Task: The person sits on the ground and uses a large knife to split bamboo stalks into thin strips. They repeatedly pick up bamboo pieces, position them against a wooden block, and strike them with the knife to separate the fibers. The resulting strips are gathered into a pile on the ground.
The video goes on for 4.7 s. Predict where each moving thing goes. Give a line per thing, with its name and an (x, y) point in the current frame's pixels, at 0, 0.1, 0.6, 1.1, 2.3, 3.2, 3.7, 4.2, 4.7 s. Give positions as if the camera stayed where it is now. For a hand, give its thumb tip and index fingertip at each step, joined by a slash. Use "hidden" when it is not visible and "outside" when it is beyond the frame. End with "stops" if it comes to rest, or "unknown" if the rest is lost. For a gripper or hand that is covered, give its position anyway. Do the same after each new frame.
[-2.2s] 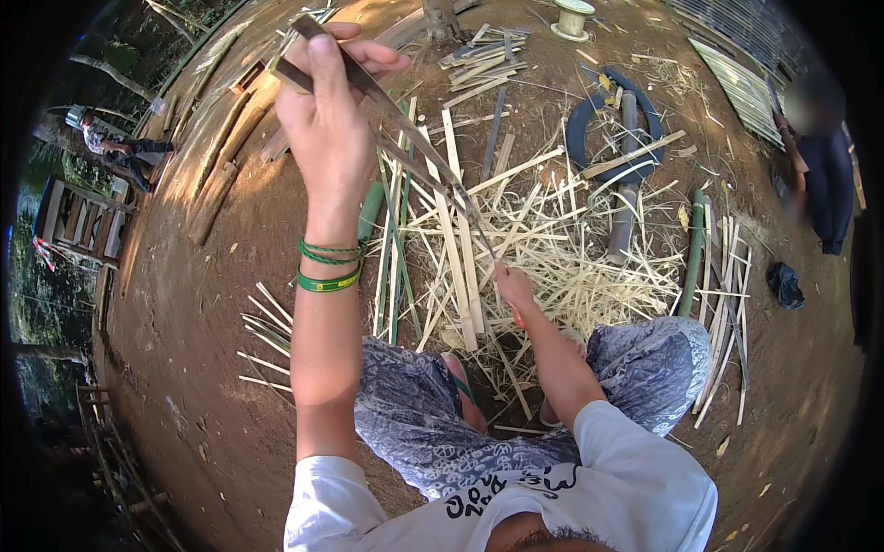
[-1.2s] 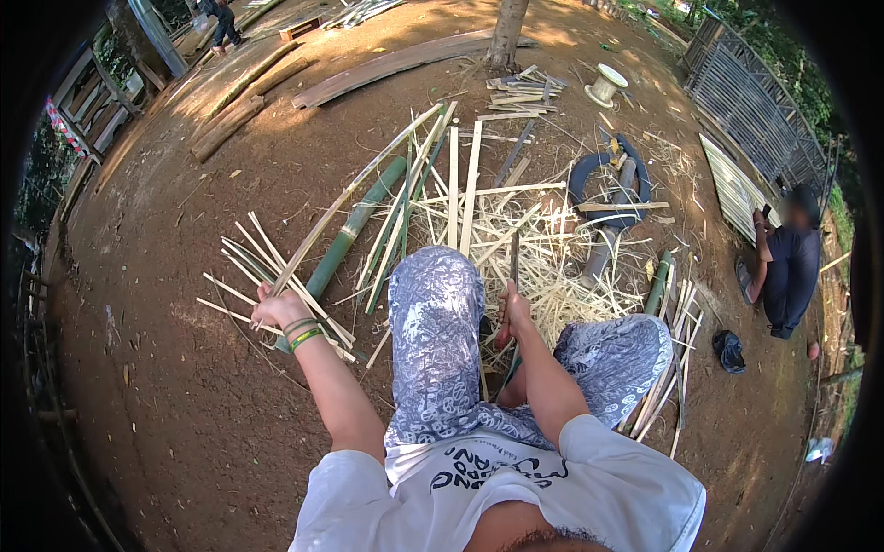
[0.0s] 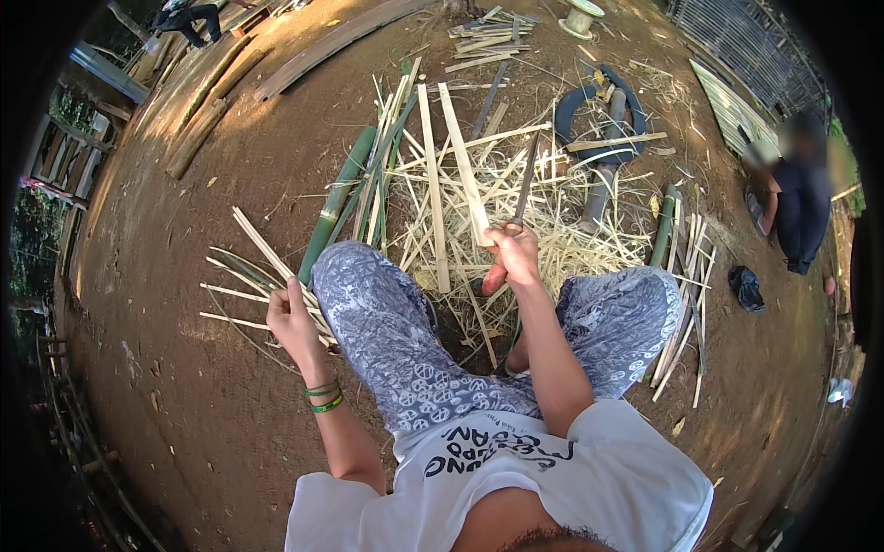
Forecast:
large knife with reddish wooden handle: (519, 210) (548, 216) (583, 253) (740, 77) (694, 213) (566, 254) (603, 268) (570, 268) (573, 271)
flat bamboo slat with green back: (463, 163) (479, 179) (485, 195) (588, 67) (548, 163) (538, 258) (561, 301) (540, 298) (499, 302)
left hand: (289, 280)/(299, 306) (356, 217)/(367, 233) (482, 153)/(488, 154) (519, 186)/(532, 184) (598, 171)/(632, 143) (557, 335)/(583, 295) (559, 319)/(564, 296) (547, 312)/(546, 297) (525, 332)/(517, 284)
right hand: (488, 230)/(498, 224) (509, 241)/(522, 233) (536, 324)/(546, 320) (666, 82)/(672, 87) (632, 371)/(599, 306) (600, 378)/(577, 314) (625, 384)/(580, 322) (598, 376)/(569, 319) (602, 383)/(560, 328)

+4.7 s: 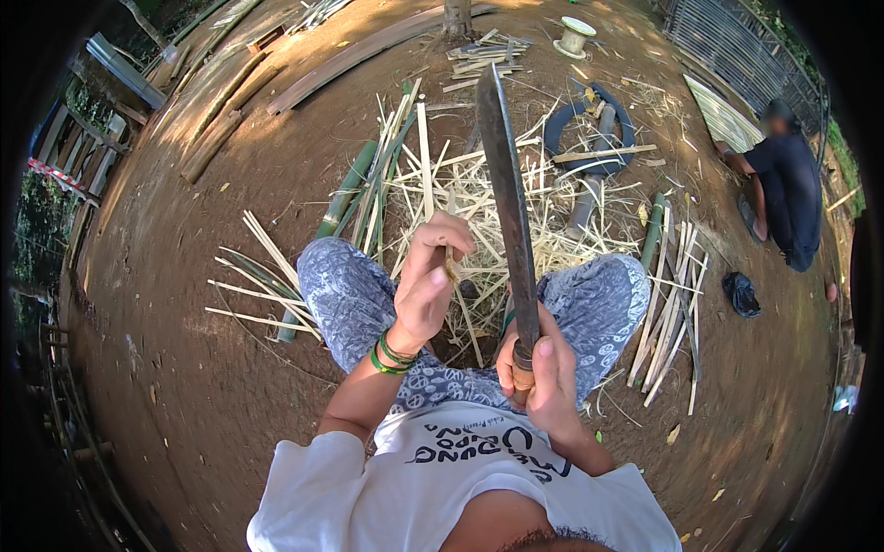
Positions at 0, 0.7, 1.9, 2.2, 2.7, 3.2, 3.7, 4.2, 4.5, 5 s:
large knife with reddish wooden handle: (514, 235) (493, 236) (468, 231) (497, 211) (522, 276) (444, 173) (388, 152) (427, 179) (380, 163) (380, 176)
flat bamboo slat with green back: (450, 265) (474, 258) (474, 264) (482, 248) (476, 225) (469, 199) (419, 149) (423, 161) (416, 159) (402, 149)
thin bamboo sliver: hidden hidden hidden hidden hidden hidden (376, 132) (385, 124) (390, 120) (367, 139)
left hand: (468, 285)/(460, 243) (476, 275)/(480, 251) (485, 278)/(489, 259) (488, 257)/(493, 232) (607, 152)/(626, 48) (476, 187)/(469, 116) (319, 99)/(347, 75) (330, 124)/(364, 100) (319, 127)/(353, 102) (280, 139)/(313, 108)
right hand: (545, 335)/(512, 294) (530, 336)/(510, 291) (521, 330)/(517, 286) (543, 307)/(513, 278) (537, 291)/(513, 270) (479, 227)/(468, 224) (414, 184)/(413, 196) (436, 192)/(428, 226) (418, 198)/(423, 225) (419, 203)/(426, 231)

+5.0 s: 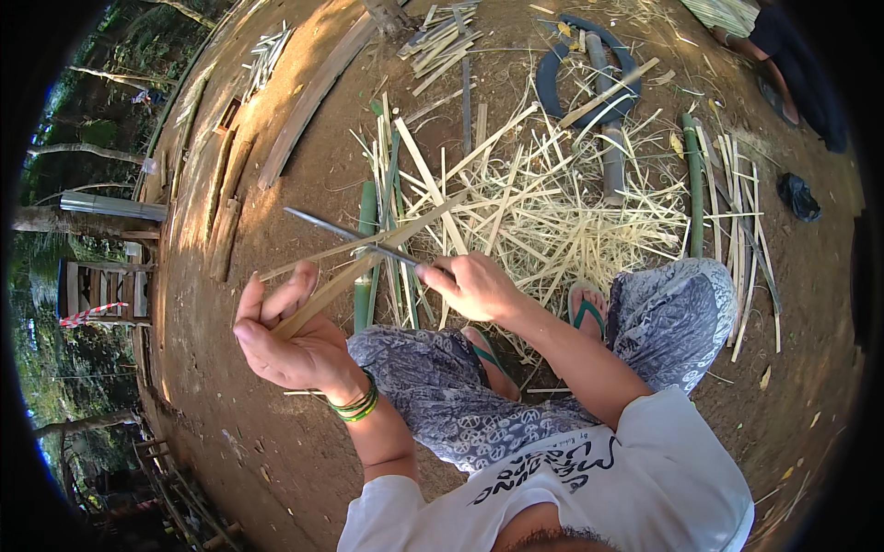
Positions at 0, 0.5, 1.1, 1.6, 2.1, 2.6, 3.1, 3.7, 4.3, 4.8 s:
large knife with reddish wooden handle: (380, 247) (398, 219) (484, 197) (492, 192) (595, 275) (547, 310) (534, 306) (513, 318) (523, 301) (523, 304)
flat bamboo slat with green back: (370, 259) (376, 215) (372, 221) (359, 242) (454, 349) (501, 377) (499, 371) (515, 365) stops
thin bamboo sliver: (331, 251) (324, 224) (338, 210) (337, 170) (340, 254) stops
left hand: (236, 335)/(249, 271) (184, 286)/(206, 230) (178, 268)/(202, 227) (200, 282)/(251, 252) (332, 377)/(463, 303) (423, 415)/(531, 329) (446, 411)/(520, 325) (456, 425)/(531, 323) (487, 411)/(525, 318) (489, 414)/(524, 319)
right hand: (433, 263)/(455, 280) (431, 232)/(456, 257) (491, 203)/(507, 223) (500, 199)/(488, 229) (618, 393)/(551, 392) (597, 417)/(554, 416) (587, 415)/(554, 412) (577, 419)/(571, 385) (588, 417)/(560, 409) (587, 418)/(561, 407)

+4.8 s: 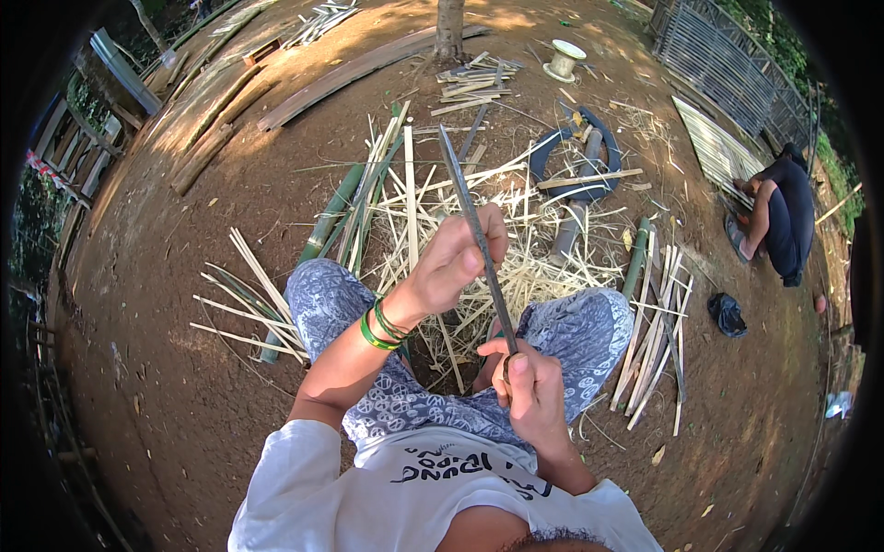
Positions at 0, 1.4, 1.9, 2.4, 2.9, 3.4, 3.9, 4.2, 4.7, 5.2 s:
large knife with reddish wooden handle: (483, 251) (480, 245) (476, 240) (484, 279) (463, 238) (454, 198) (462, 185) (445, 168) (451, 142) (440, 183)
flat bamboo slat with green back: (481, 262) (474, 262) (459, 244) (454, 230) (451, 218) (447, 207) (460, 186) (444, 165) (440, 147) (431, 134)
left hand: (469, 262)/(485, 253) (464, 254)/(484, 253) (412, 216)/(464, 197) (582, 212)/(623, 127) (484, 141)/(506, 81) (472, 156)/(497, 117) (484, 119)/(503, 85) (458, 91)/(478, 69) (441, 44)/(464, 36) (425, 40)/(461, 46)
right hand: (511, 352)/(484, 355) (507, 347)/(484, 351) (508, 338)/(485, 349) (502, 327)/(488, 339) (484, 276)/(475, 298) (478, 238)/(462, 278) (477, 214)/(478, 250) (455, 189)/(461, 227) (454, 150)/(469, 191) (441, 183)/(455, 215)

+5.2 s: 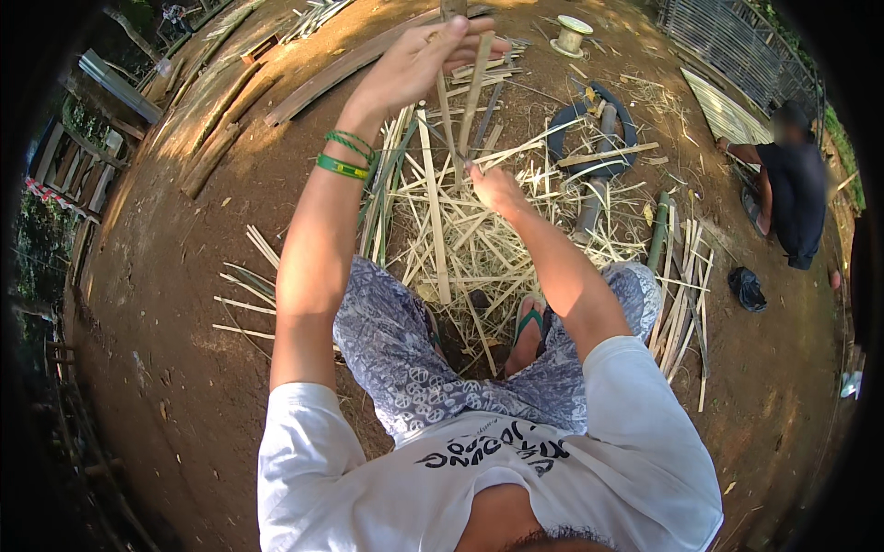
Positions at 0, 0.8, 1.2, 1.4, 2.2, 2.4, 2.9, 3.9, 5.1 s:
large knife with reddish wooden handle: (466, 166) (460, 183) (462, 179) (464, 178) (482, 190) (489, 241) (483, 245) (495, 204) (453, 252)
flat bamboo slat with green back: (466, 117) (418, 79) (420, 68) (418, 69) (437, 238) (443, 289) (437, 356) (293, 184) (353, 198)
flat pale bamboo slat: (434, 207) (434, 207) (434, 207) (434, 207) (434, 207) (434, 207) (434, 207) (434, 207) (441, 189)
left hand: (456, 20)/(489, 26) outside/(424, 9) outside outside unknown
right hand: (466, 166)/(482, 198) (461, 180)/(469, 210) (465, 182)/(481, 205) (470, 178)/(477, 206) (489, 210)/(492, 234) (493, 240)/(496, 264) (477, 249)/(482, 263) (487, 213)/(488, 229) (447, 278)/(458, 272)

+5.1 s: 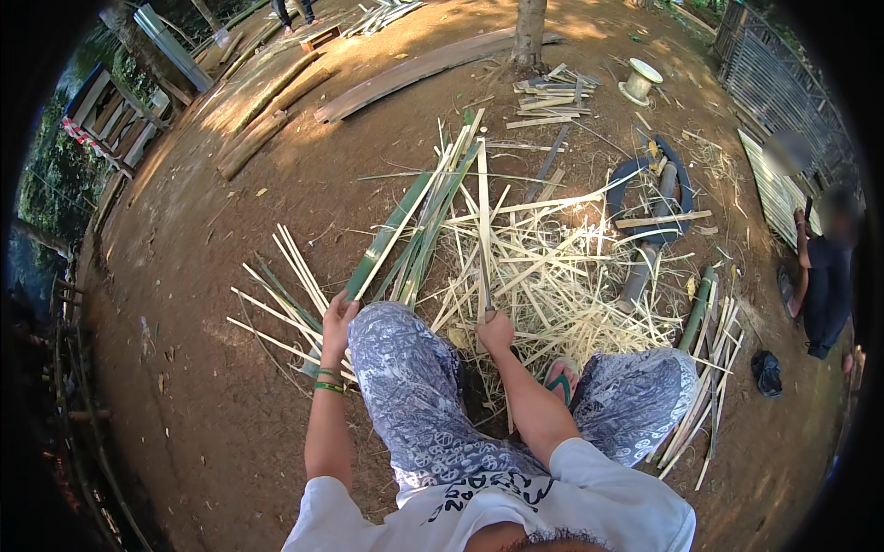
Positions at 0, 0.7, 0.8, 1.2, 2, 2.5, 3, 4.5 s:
large knife with reddish wooden handle: (488, 297) (596, 271) (601, 277) (620, 318) (576, 361) (544, 333) (537, 259) (540, 280)
flat bamboo slat with green back: (394, 228) (410, 292) stops
flat pale bamboo slat: (485, 228) (529, 269) (531, 273) (527, 320) (532, 310) (514, 286) (494, 241) (475, 229)
left hand: (352, 305)/(347, 293) (545, 362)/(561, 321) (555, 364)/(570, 332) (532, 399)/(539, 384) (550, 382)/(548, 370) (536, 355)/(531, 342) (532, 275)/(520, 247) (503, 253)/(485, 240)
right hand: (477, 323)/(489, 318) (557, 300)/(570, 288) (568, 305)/(572, 298) (578, 399)/(586, 388) (576, 472)/(554, 460) (560, 440)/(543, 437) (549, 372)/(552, 364) (560, 386)/(536, 394)

